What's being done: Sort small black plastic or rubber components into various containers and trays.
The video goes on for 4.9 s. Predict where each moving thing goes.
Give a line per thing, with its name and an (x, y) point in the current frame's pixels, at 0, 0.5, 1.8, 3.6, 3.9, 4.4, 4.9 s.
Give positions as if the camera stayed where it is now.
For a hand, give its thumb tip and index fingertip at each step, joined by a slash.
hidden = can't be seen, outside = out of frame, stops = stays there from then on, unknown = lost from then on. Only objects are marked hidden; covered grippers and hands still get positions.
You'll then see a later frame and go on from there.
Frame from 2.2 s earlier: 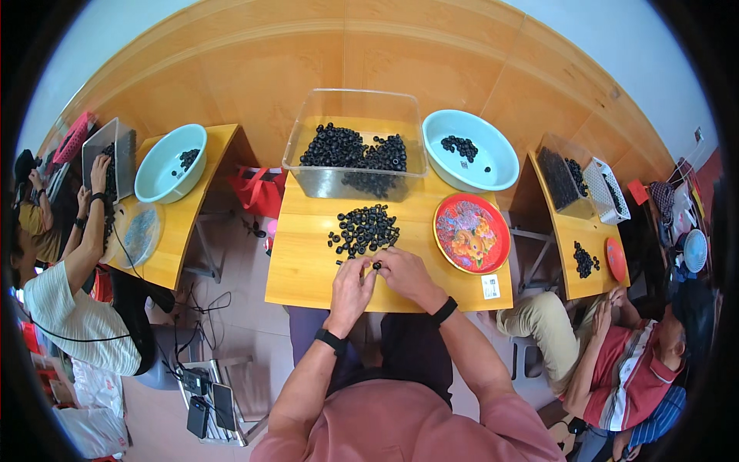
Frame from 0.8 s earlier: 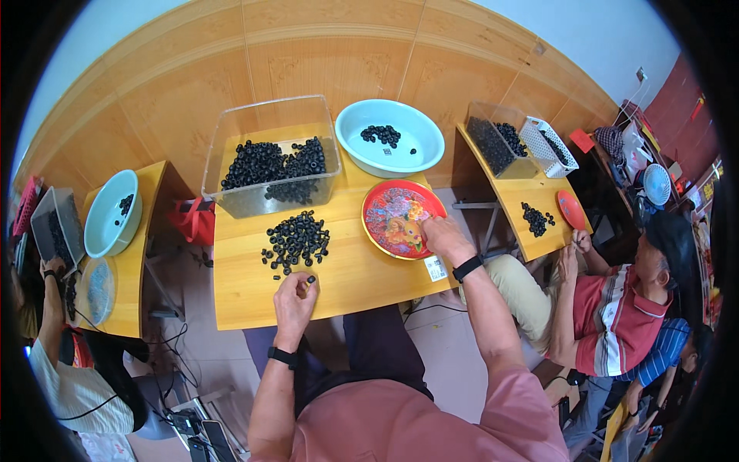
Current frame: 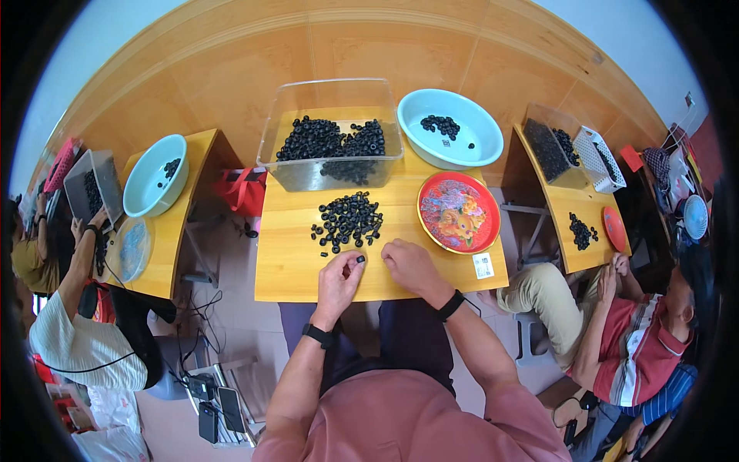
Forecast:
small black cap: hidden hidden hidden (372, 242) (375, 252) (372, 258) (369, 259)
right hand: (389, 257)/(386, 256) (392, 263)/(383, 259) (385, 264)/(390, 260) (380, 243)/(376, 240) (380, 251)/(380, 248) (377, 260)/(375, 253) (373, 261)/(370, 257)

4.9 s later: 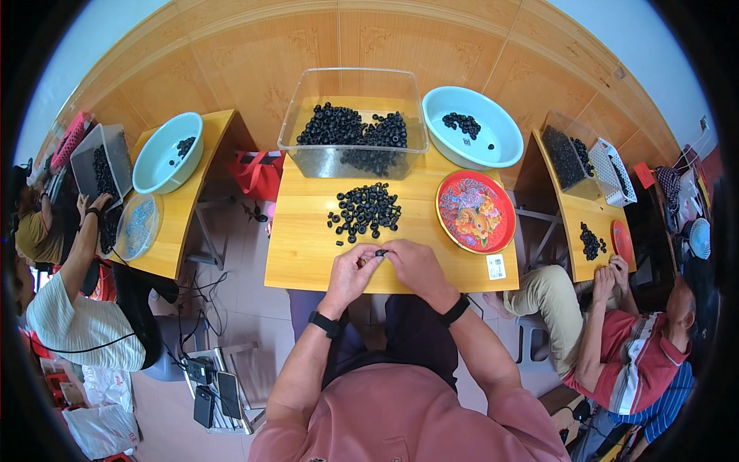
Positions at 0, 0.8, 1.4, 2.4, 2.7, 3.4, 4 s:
small black cap: hidden hidden hidden hidden hidden (392, 232) (373, 253)
left hand: (380, 257)/(378, 250) (376, 253)/(373, 253) (384, 268)/(376, 257) (389, 270)/(380, 262) (384, 264)/(378, 259) (381, 258)/(378, 253) (374, 256)/(373, 247)
right hand: (388, 254)/(385, 249) (381, 254)/(377, 251) (381, 254)/(384, 253) (386, 258)/(383, 257) (456, 177)/(455, 167) (394, 234)/(395, 227) (382, 252)/(380, 250)

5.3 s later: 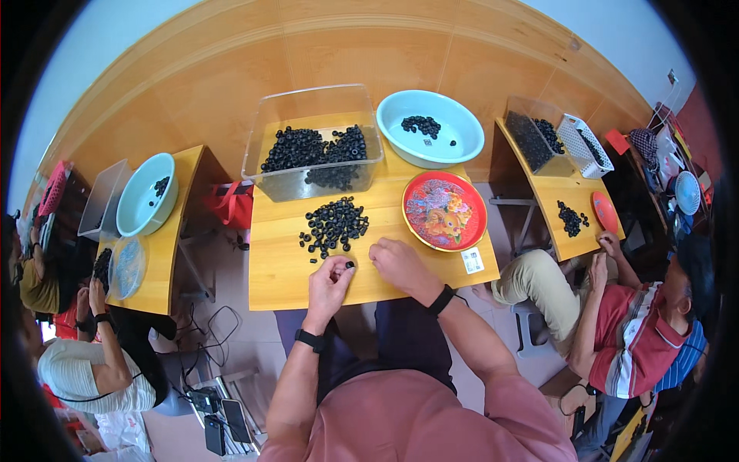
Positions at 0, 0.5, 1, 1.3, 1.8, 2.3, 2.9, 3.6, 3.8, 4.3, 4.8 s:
small black cap: hidden hidden hidden hidden hidden hidden (365, 236) (357, 256) (357, 260) hidden hidden
right hand: (377, 260)/(379, 259) (376, 263)/(377, 256) (369, 264)/(373, 258) (370, 264)/(371, 260) (366, 262)/(366, 258) (359, 264)/(360, 263) (369, 238)/(370, 233) (360, 258)/(360, 253) (361, 261)/(361, 254) (359, 265)/(356, 261) (358, 262)/(358, 261)

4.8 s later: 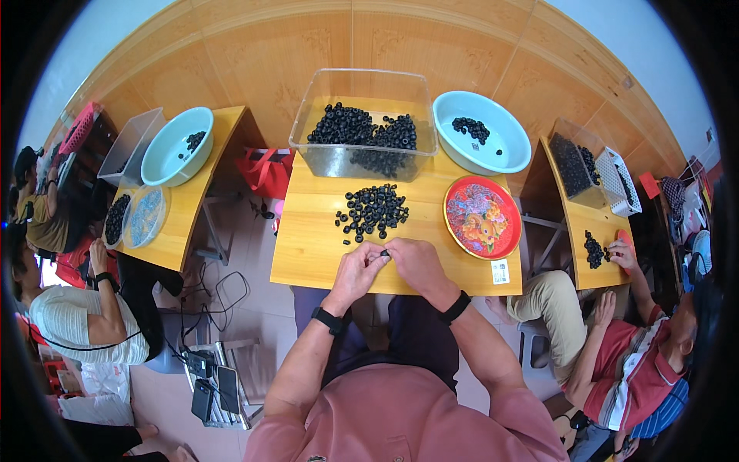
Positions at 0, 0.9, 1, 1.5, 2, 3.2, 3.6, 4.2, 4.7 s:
small black cap: (385, 253) (386, 260) hidden hidden hidden (499, 162) stops
left hand: (386, 257)/(382, 253) (391, 267)/(384, 255) (397, 269)/(387, 258) (401, 276)/(387, 270) (400, 277)/(389, 268) (378, 253)/(377, 242) (375, 258)/(373, 250) (375, 259)/(374, 253) (381, 257)/(379, 251)
right hand: (391, 250)/(390, 250) (389, 259)/(392, 256) (392, 260)/(395, 258) (392, 268)/(394, 267) (417, 252)/(415, 252) (385, 252)/(384, 245) (430, 236)/(428, 233) (462, 224)/(458, 224) (428, 243)/(430, 241)

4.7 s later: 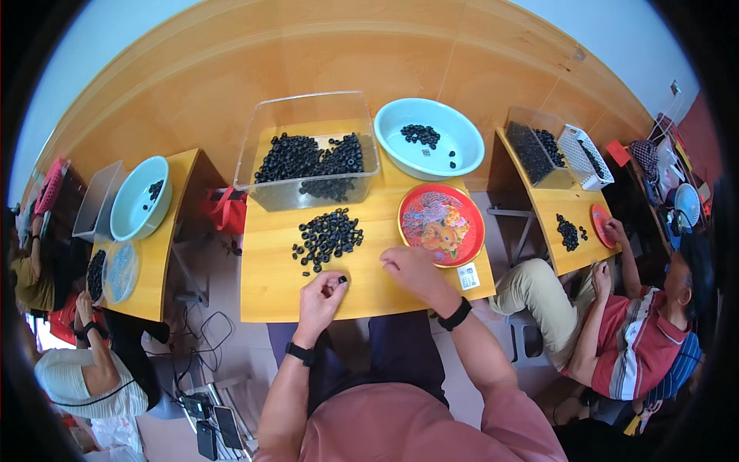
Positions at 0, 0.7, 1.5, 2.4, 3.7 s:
right hand: (387, 261)/(389, 259) (372, 280)/(374, 274) (366, 278)/(364, 274) (358, 274)/(359, 271) (356, 277)/(355, 272)

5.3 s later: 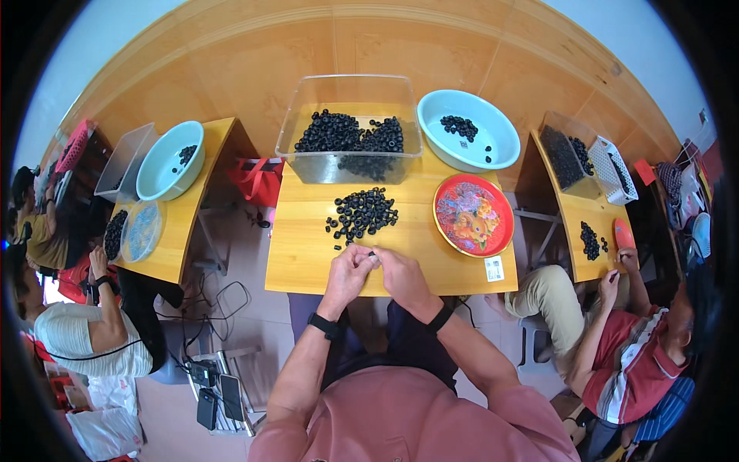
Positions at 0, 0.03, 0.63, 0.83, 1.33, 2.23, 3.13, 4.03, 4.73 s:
left hand: (373, 256)/(372, 255) (374, 256)/(372, 255) (375, 270)/(369, 258) (378, 271)/(370, 262) (379, 273)/(369, 271) (383, 258)/(368, 255) (376, 258)/(362, 255) (385, 263)/(378, 249) (386, 269)/(379, 252)
right hand: (379, 260)/(373, 249) (380, 260)/(373, 248) (370, 258)/(374, 257) (370, 259)/(375, 259) (375, 262)/(377, 263) (378, 249)/(379, 250) (373, 249)/(376, 251) (385, 258)/(386, 254) (386, 265)/(387, 262)

